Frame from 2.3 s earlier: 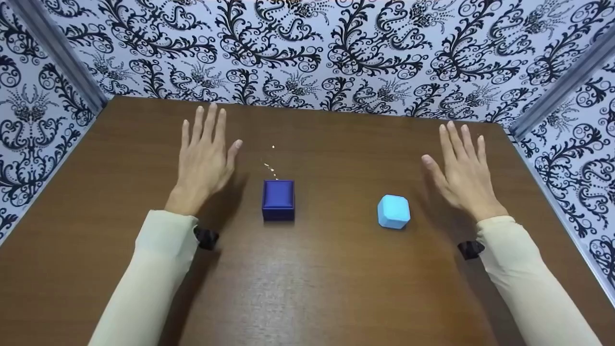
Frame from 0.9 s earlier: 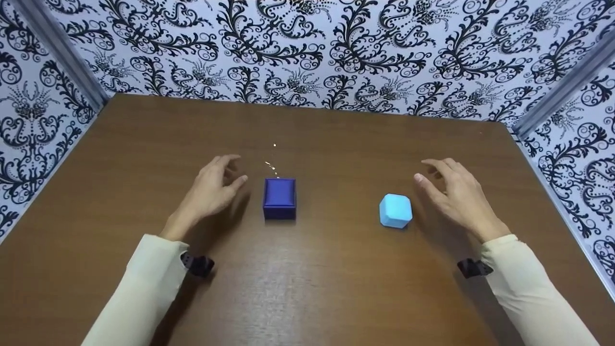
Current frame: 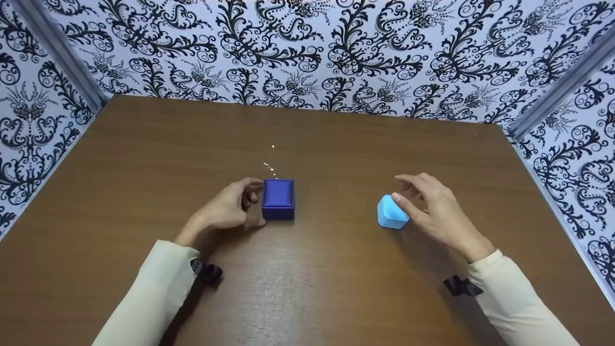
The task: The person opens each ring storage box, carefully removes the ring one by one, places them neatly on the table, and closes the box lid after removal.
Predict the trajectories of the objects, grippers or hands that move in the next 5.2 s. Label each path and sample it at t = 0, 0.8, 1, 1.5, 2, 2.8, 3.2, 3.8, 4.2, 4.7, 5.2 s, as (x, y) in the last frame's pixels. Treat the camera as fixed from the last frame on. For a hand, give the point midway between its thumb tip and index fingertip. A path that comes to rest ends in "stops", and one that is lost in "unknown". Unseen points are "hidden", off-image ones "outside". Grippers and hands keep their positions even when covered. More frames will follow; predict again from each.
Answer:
right hand: (396, 191) (353, 204) (342, 205) (317, 207) (300, 201) (289, 200) (290, 199) (292, 197) (291, 196) (291, 191) (292, 184)

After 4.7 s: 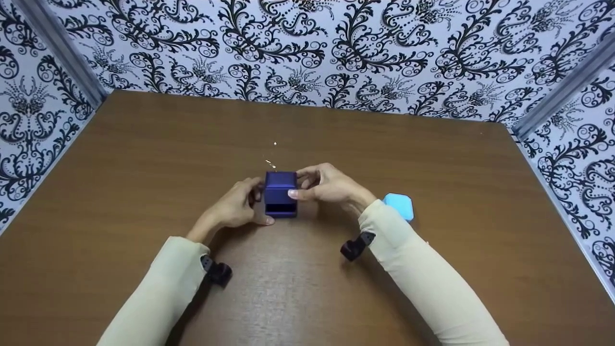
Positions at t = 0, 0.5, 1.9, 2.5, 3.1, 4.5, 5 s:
right hand: (294, 189) (295, 182) (304, 171) (299, 200) (286, 204) (288, 210) (288, 212)

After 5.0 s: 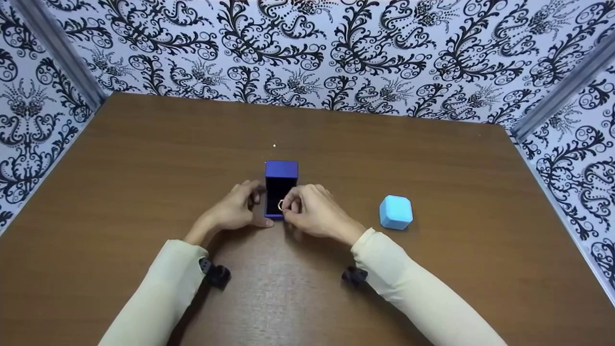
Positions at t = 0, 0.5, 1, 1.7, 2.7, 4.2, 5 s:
gold ring: (282, 206) (283, 236) (282, 245) stops
right hand: (288, 215) (289, 244) (289, 253) (287, 248) (300, 178) (293, 180) (295, 191)

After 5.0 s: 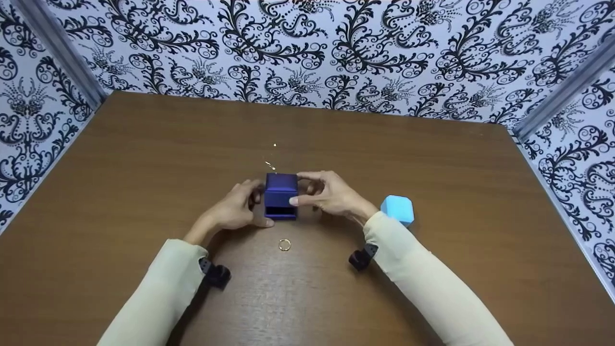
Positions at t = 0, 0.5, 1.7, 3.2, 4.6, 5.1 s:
left hand: (273, 209) (273, 209) (271, 206) (380, 208) (395, 213) (396, 208)
right hand: (296, 191) (294, 200) (332, 193) (404, 223) stops

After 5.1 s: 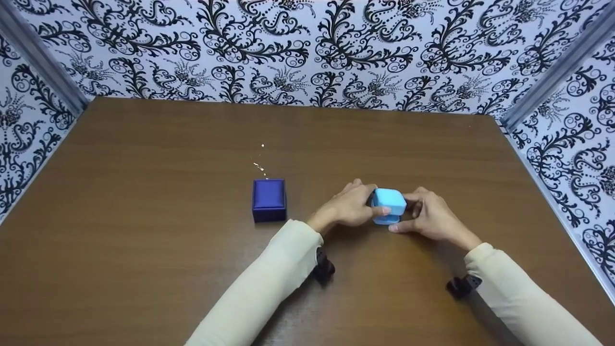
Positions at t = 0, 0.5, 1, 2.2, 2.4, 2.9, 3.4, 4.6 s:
left hand: (386, 204) (388, 201) (381, 195) (376, 208) (381, 214) (385, 215) (387, 217) (385, 225)

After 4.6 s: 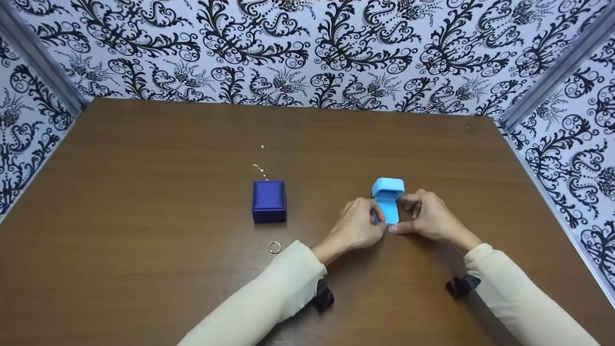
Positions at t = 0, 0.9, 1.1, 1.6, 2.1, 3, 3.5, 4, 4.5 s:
thin pale gold ring: (387, 224) (389, 246) stops
left hand: (384, 226) (385, 250) (384, 249) (383, 225) (379, 193) (383, 190) (385, 195) (387, 201) (386, 213)

